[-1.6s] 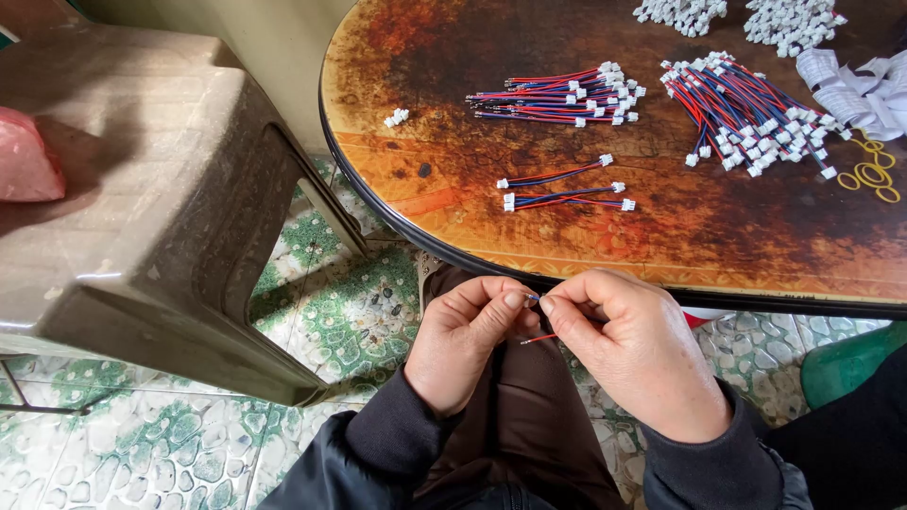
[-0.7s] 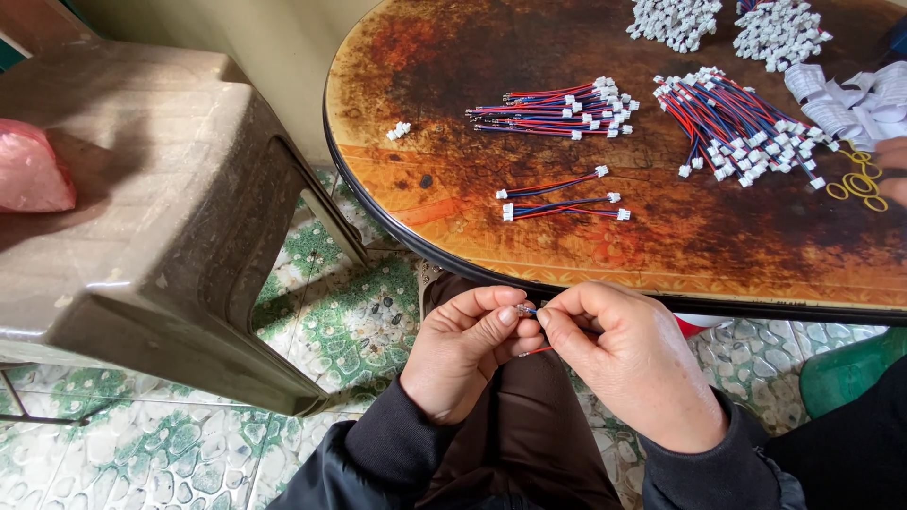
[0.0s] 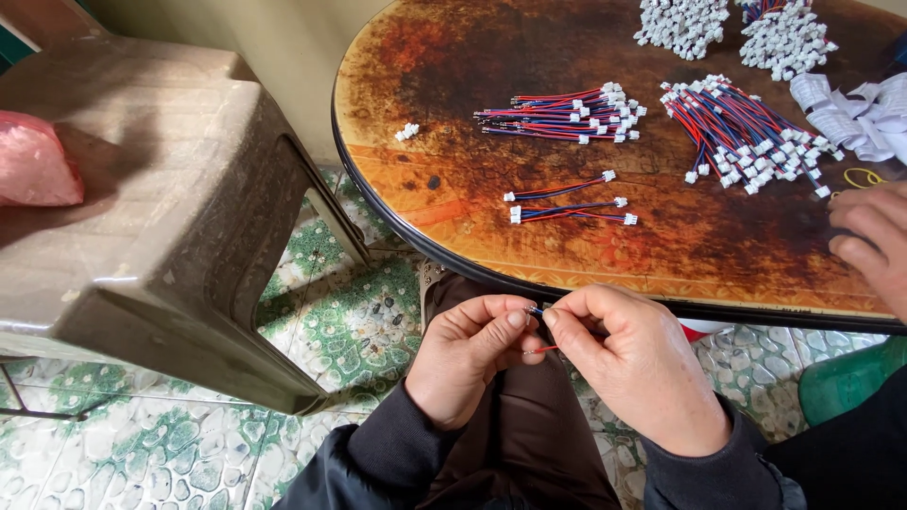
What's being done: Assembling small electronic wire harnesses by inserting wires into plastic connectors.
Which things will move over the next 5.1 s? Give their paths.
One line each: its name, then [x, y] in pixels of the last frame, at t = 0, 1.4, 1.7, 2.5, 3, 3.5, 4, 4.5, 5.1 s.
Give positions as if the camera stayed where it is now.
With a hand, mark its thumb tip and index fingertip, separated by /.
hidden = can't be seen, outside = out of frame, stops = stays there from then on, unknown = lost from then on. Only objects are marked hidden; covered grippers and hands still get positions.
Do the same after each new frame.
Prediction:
right hand: [554, 317]/[555, 336] [550, 321]/[553, 339] [556, 324]/[557, 334] [553, 319]/[559, 330] [549, 325]/[553, 340] [549, 328]/[553, 344] [551, 332]/[557, 350] [545, 333]/[548, 352] [552, 331]/[552, 346]

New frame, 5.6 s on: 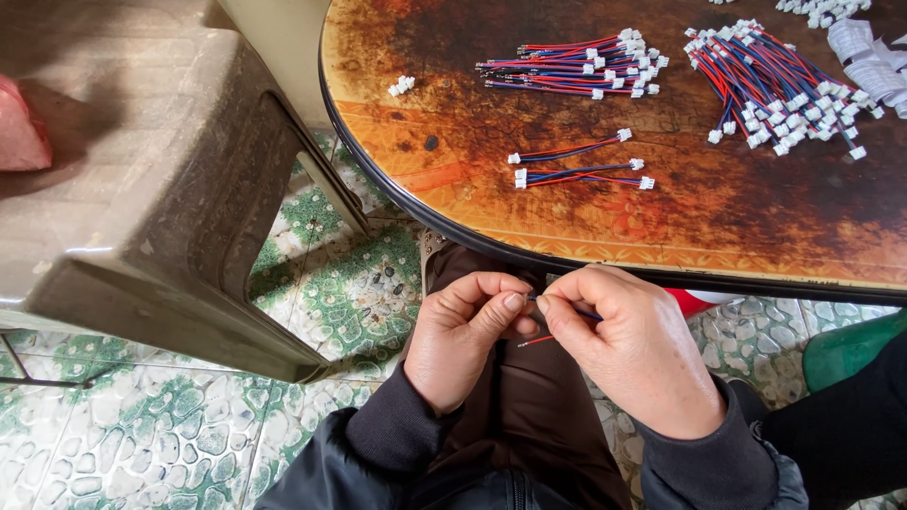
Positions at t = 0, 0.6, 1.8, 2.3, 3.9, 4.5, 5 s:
red and blue wire pair with white plug: [558, 315] [542, 311] [539, 310] [548, 292] [558, 304] [551, 299] [565, 142]
small white connector housing: [524, 297] hidden hidden [517, 282] [528, 300] [526, 292] [518, 153]
left hand: [520, 299]/[524, 292] [513, 292]/[520, 287] [514, 288]/[521, 284] [508, 284]/[518, 278] [519, 299]/[522, 277] [520, 292]/[520, 271] [529, 124]/[526, 115]
right hand: [554, 302]/[552, 319] [537, 300]/[536, 307] [534, 294]/[532, 302] [561, 321]/[547, 322] [551, 295]/[561, 314] [547, 297]/[557, 308] unknown

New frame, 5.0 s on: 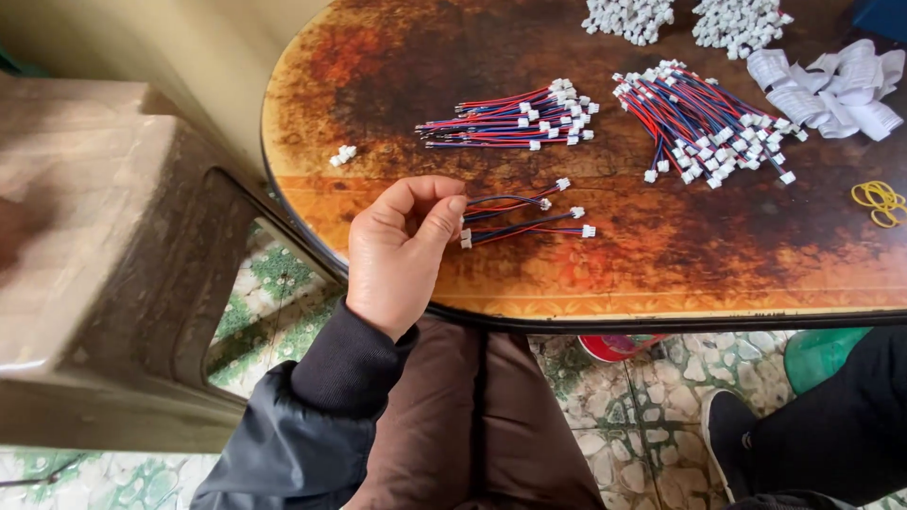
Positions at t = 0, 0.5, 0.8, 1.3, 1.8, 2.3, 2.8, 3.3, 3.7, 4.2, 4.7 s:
red and blue wire pair with white plug: hidden hidden hidden [514, 133] [507, 159] [517, 314] [482, 368] [476, 346] [478, 355] [471, 359] [483, 362]
left hand: [463, 198]/[460, 188] [479, 157]/[477, 144] [473, 151]/[467, 150] [475, 146]/[462, 137] [495, 173]/[488, 122] [496, 322]/[504, 325] [457, 363]/[462, 373] [448, 354]/[455, 343] [458, 356]/[463, 356] [441, 358]/[449, 367] [457, 352]/[470, 347]

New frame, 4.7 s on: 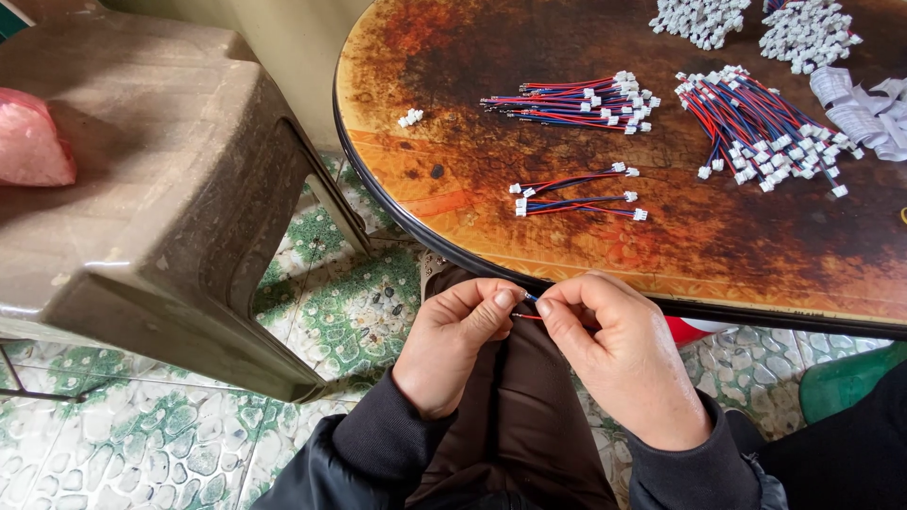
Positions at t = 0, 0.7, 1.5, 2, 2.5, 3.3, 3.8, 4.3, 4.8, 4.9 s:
red and blue wire pair with white plug: [536, 309] [535, 313] [576, 287] [587, 250] [578, 279] [562, 297] stops
small white connector housing: hidden hidden hidden hidden [553, 256] [533, 272] [532, 276] stops
left hand: [511, 297]/[522, 297] [516, 301]/[521, 303] [421, 110]/[415, 95] [483, 111]/[484, 112] [540, 261]/[553, 244] [518, 279]/[529, 260] [519, 282]/[528, 264] [519, 286]/[529, 267] stops
right hand: [544, 306]/[546, 314] [541, 312]/[541, 317] [578, 280]/[575, 289] [587, 250]/[585, 257] [582, 268]/[578, 279] [561, 284]/[558, 300] [566, 288]/[573, 299] [562, 289]/[571, 296] stops

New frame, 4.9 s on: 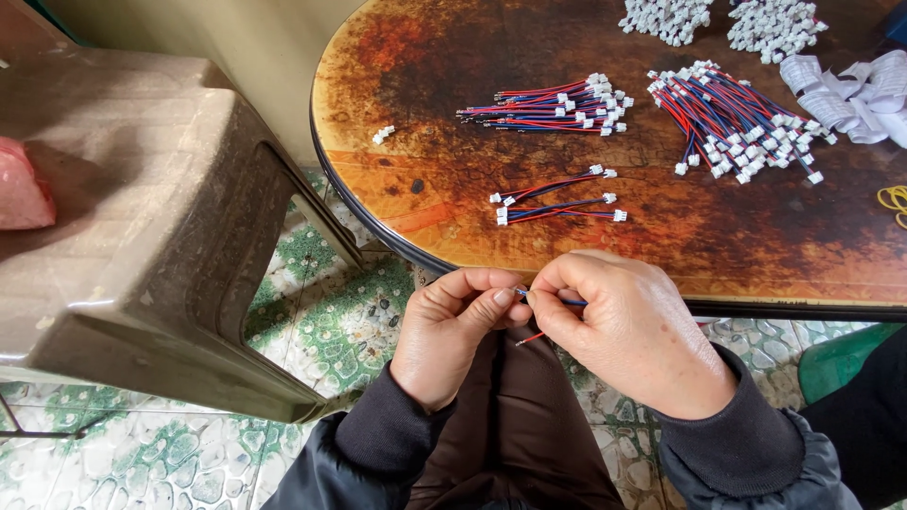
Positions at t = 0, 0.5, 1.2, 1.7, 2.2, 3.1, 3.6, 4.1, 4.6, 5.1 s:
red and blue wire pair with white plug: [547, 310] [548, 310] [549, 311] [546, 311] [548, 309] [541, 314] [542, 316] [541, 317] [540, 313] [533, 287]
left hand: [509, 297]/[514, 284] [507, 297]/[511, 282] [507, 301]/[514, 290] [517, 299]/[521, 303] [495, 293]/[509, 281] [495, 299]/[505, 283] [498, 301]/[504, 286] [507, 303]/[509, 290] [503, 296]/[510, 290] [496, 280]/[501, 280]
right hand: [542, 303]/[550, 311] [542, 304]/[552, 312] [545, 300]/[547, 311] [542, 304]/[543, 314] [547, 299]/[548, 312] [538, 302]/[541, 316] [536, 305]/[541, 318] [535, 303]/[540, 316] [536, 298]/[538, 312] [530, 291]/[525, 287]

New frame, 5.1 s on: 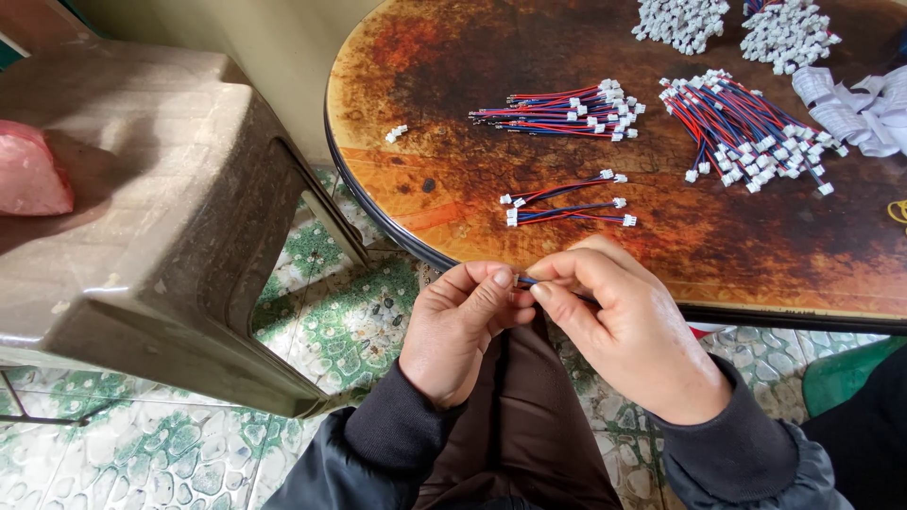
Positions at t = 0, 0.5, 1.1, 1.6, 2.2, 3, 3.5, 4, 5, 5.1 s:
red and blue wire pair with white plug: [541, 286] [535, 288] [539, 288] [535, 292] [559, 161] [555, 200] stops
small white connector housing: [514, 278] [509, 279] [514, 284] [517, 288] [509, 253] [500, 211] stops
red and blue wire pair with white plug: hidden hidden hidden hidden hidden [582, 130] [578, 179] [556, 279] [559, 237] [556, 238]
left hand: [505, 278]/[510, 279] [497, 278]/[500, 259] [501, 284]/[503, 264] [508, 288]/[507, 266] [507, 165]/[514, 151] [527, 140]/[530, 134] [582, 158]/[576, 125] [522, 283]/[517, 303] [533, 268]/[544, 267] [532, 272]/[543, 264]
right hand: [540, 290]/[535, 285] [530, 314]/[536, 318] [543, 284]/[550, 300] [537, 288]/[549, 304] [655, 131]/[655, 129] [636, 132]/[629, 137] [643, 170]/[626, 173] [603, 264]/[585, 246] [542, 262]/[545, 265] [540, 262]/[541, 267]

